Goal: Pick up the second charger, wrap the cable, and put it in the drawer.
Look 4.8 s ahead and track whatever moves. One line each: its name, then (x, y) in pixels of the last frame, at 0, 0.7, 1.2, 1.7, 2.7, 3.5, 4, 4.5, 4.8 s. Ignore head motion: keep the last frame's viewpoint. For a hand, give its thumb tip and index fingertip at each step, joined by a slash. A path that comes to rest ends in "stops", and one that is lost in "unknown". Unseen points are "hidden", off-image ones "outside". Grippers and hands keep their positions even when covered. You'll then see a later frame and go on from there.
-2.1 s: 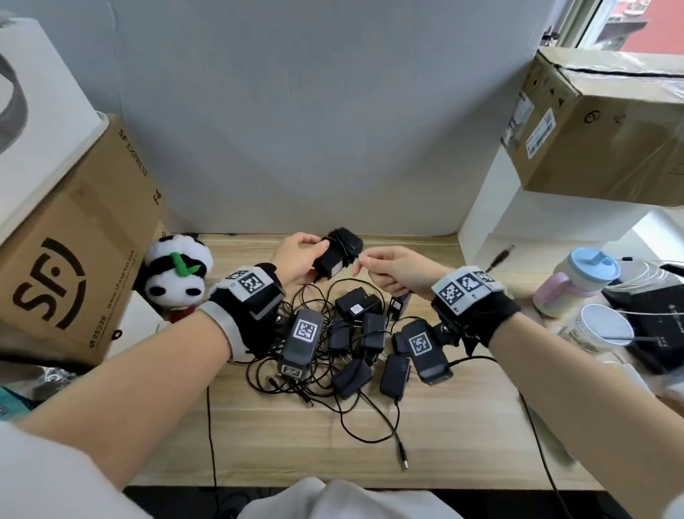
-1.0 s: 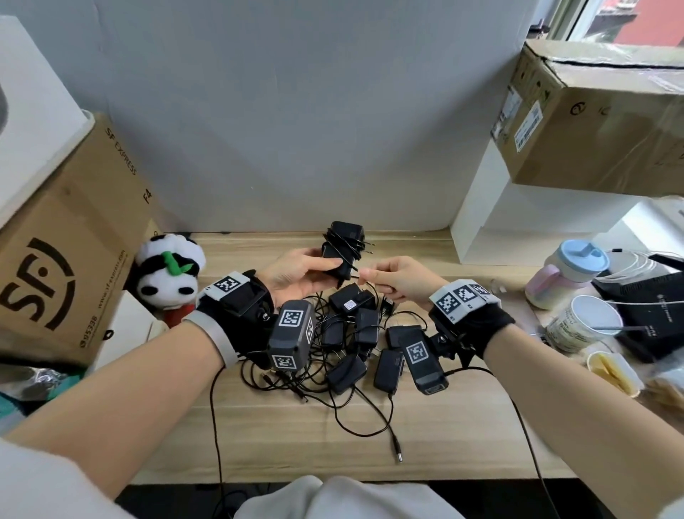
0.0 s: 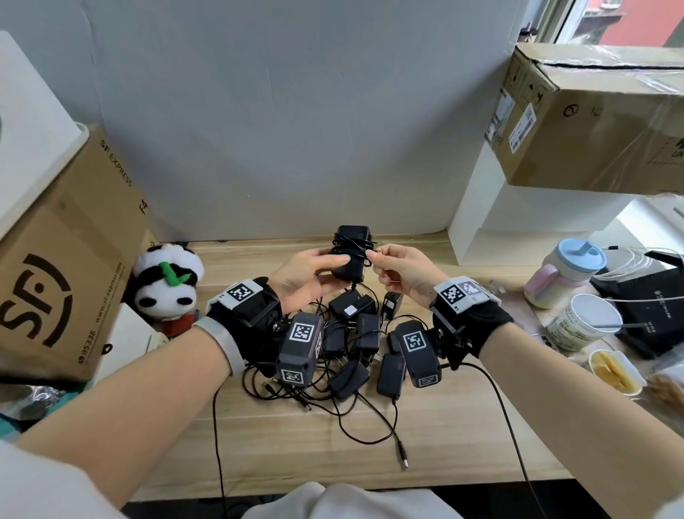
black charger with cable: (352, 251) (334, 267) (337, 255) (351, 265) (339, 246) (343, 258) (346, 263) (344, 256) (345, 253)
left hand: (347, 259)/(353, 253) (345, 249)/(342, 250) (337, 234)/(340, 249) (349, 255)/(340, 265) (329, 249)/(325, 255) (337, 263)/(340, 259) (342, 274)/(344, 265) (342, 267)/(345, 260) (342, 262)/(347, 258)
right hand: (365, 254)/(381, 259) (367, 248)/(370, 251) (369, 241)/(364, 246) (377, 236)/(372, 248) (370, 249)/(370, 261) (362, 254)/(366, 264) (359, 260)/(363, 270) (354, 263)/(359, 270) (355, 254)/(358, 255)

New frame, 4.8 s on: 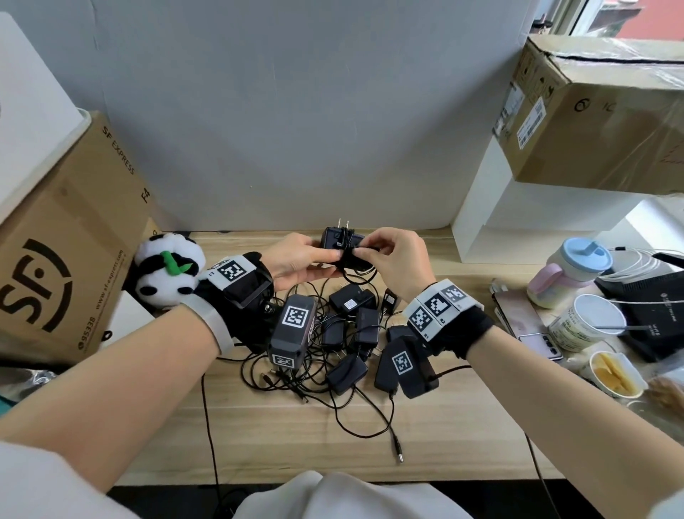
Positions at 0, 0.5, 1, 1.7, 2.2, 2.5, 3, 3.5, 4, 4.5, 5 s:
black charger with cable: (345, 246) (354, 249) (352, 264) (344, 278) (362, 284) (373, 292) (453, 348) (597, 509) outside outside (510, 491)
left hand: (342, 255)/(347, 251) (352, 251)/(355, 249) (345, 270)/(349, 267) (346, 280)/(348, 278) (352, 287)/(359, 278) (361, 293)/(370, 285) (439, 345)/(447, 343) (559, 484)/(566, 478) outside outside (458, 505)/(457, 516)
right hand: (355, 247)/(358, 249) (361, 251)/(369, 257) (355, 264)/(357, 261) (347, 260)/(350, 259) (393, 230)/(392, 238) (389, 271)/(379, 281) (462, 356)/(455, 349) (596, 513)/(584, 500) outside outside (508, 500)/(506, 506)

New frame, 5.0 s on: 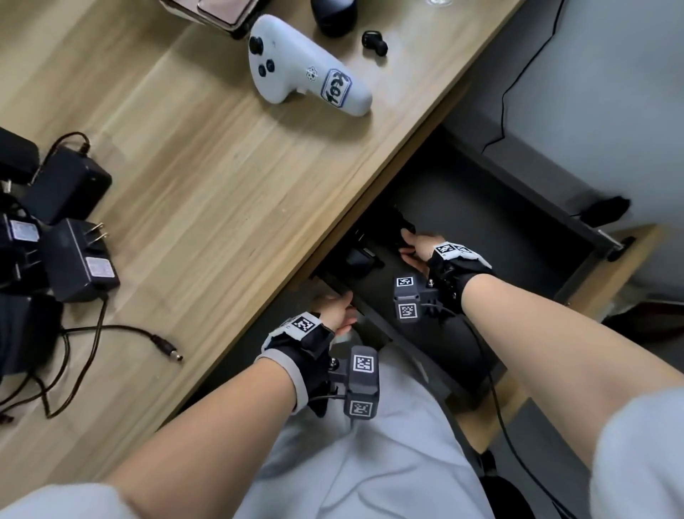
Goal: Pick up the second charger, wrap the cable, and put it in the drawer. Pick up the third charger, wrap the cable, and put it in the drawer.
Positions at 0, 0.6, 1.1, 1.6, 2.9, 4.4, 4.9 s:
black charger with cable: (15, 157) (15, 157) (15, 157) (15, 157) outside outside hidden
left hand: (351, 290)/(352, 304) (367, 318)/(377, 314) (361, 233)/(382, 237) outside outside unknown
right hand: (398, 233)/(404, 238) (426, 257)/(424, 257) (416, 212)/(401, 222) (66, 151)/(34, 173) outside unknown

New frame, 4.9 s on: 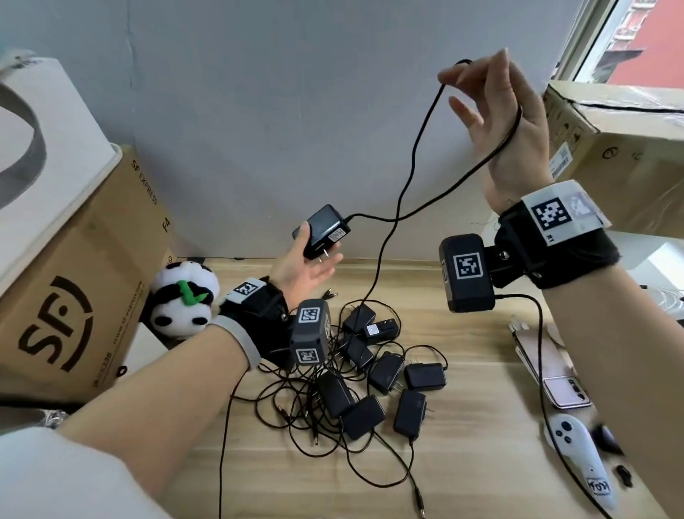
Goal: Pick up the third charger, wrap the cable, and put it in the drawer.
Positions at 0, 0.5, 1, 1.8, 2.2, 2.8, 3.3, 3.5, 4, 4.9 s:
black charger with cable: (322, 231) (363, 241) (364, 188) (339, 234) (374, 238) (376, 251) (383, 248) (373, 241) (373, 256) (371, 244)
left hand: (309, 224)/(323, 235) (350, 233)/(367, 259) (348, 180)/(362, 193) (334, 233)/(342, 239) (368, 246)/(359, 247) (366, 252)/(366, 236) (366, 254)/(374, 255) (359, 247)/(365, 248) (366, 257)/(352, 247) (356, 252)/(358, 249)
right hand: (494, 64)/(460, 86) (500, 103)/(478, 121) (411, 276)/(396, 262) (415, 253)/(410, 266) (378, 274)/(368, 282) (386, 259)/(384, 274) (400, 264)/(393, 269) (378, 281)/(366, 291) (376, 270)/(369, 291) (373, 286)/(364, 304)

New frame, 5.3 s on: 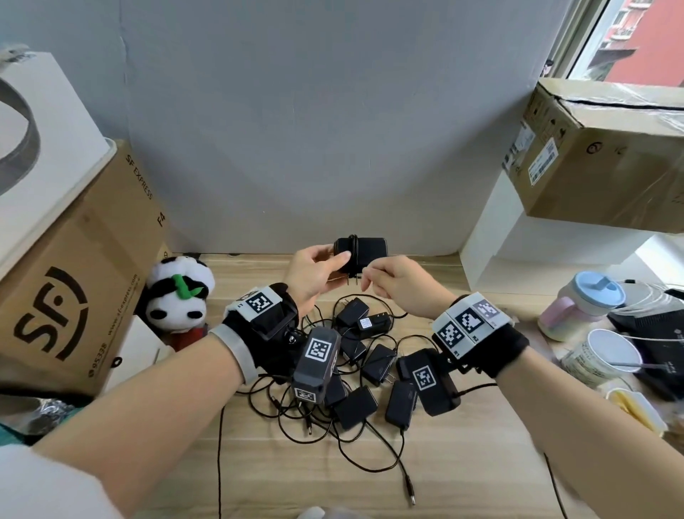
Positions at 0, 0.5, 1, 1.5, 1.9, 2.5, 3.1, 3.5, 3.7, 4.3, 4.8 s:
black charger with cable: (360, 255) (371, 274) (353, 239) (355, 271) (358, 242) (355, 260) (359, 268) (354, 263) (352, 262) (357, 257) (364, 254)
left hand: (348, 255)/(347, 250) (349, 272)/(361, 266) (337, 244)/(341, 241) (335, 271)/(341, 257) (335, 249)/(343, 239) (341, 263)/(336, 251) (353, 271)/(346, 262) (348, 271)/(340, 259) (348, 271)/(338, 260) (350, 269)/(339, 260) (352, 265)/(351, 265)
right hand: (367, 267)/(365, 291) (373, 239)/(385, 258) (358, 276)/(353, 297) (377, 227)/(378, 249) (365, 267)/(366, 292) (378, 250)/(374, 257) (381, 254)/(368, 266) (372, 251)/(356, 268) (371, 249)/(359, 268) (367, 248)/(353, 262) (382, 264)/(371, 266)

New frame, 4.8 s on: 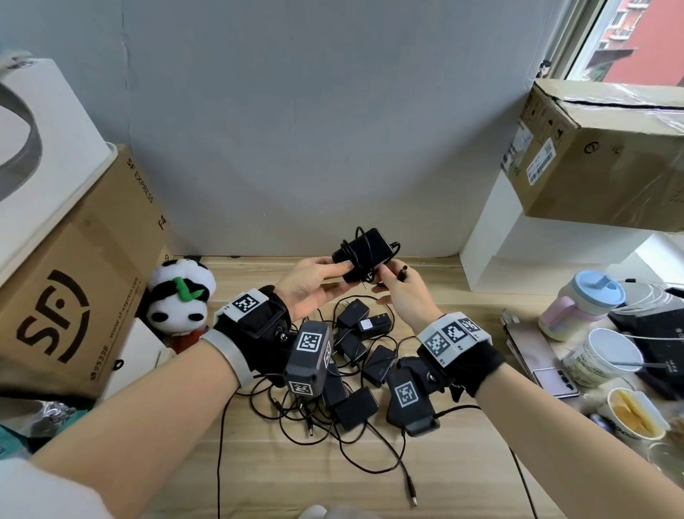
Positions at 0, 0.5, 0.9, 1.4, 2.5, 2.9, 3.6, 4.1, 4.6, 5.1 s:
black charger with cable: (363, 255) (359, 258) (357, 269) (358, 268) (363, 262) (367, 272) (350, 273) (351, 274) (356, 279) (356, 279)
left hand: (351, 266)/(350, 266) (350, 268)/(343, 266) (351, 281)/(347, 270) (354, 279)/(345, 267) (348, 268)/(356, 271) (350, 277)/(361, 277) (337, 258)/(345, 267) (340, 269)/(350, 273) (347, 282)/(357, 278) (347, 281)/(355, 281)
right hand: (381, 265)/(370, 266) (387, 258)/(380, 272) (370, 259)/(359, 276) (370, 254)/(360, 275) (403, 217)/(376, 239) (383, 218)/(362, 249) (394, 250)/(377, 252) (378, 269)/(372, 280) (364, 274)/(365, 276) (365, 272)/(362, 268)

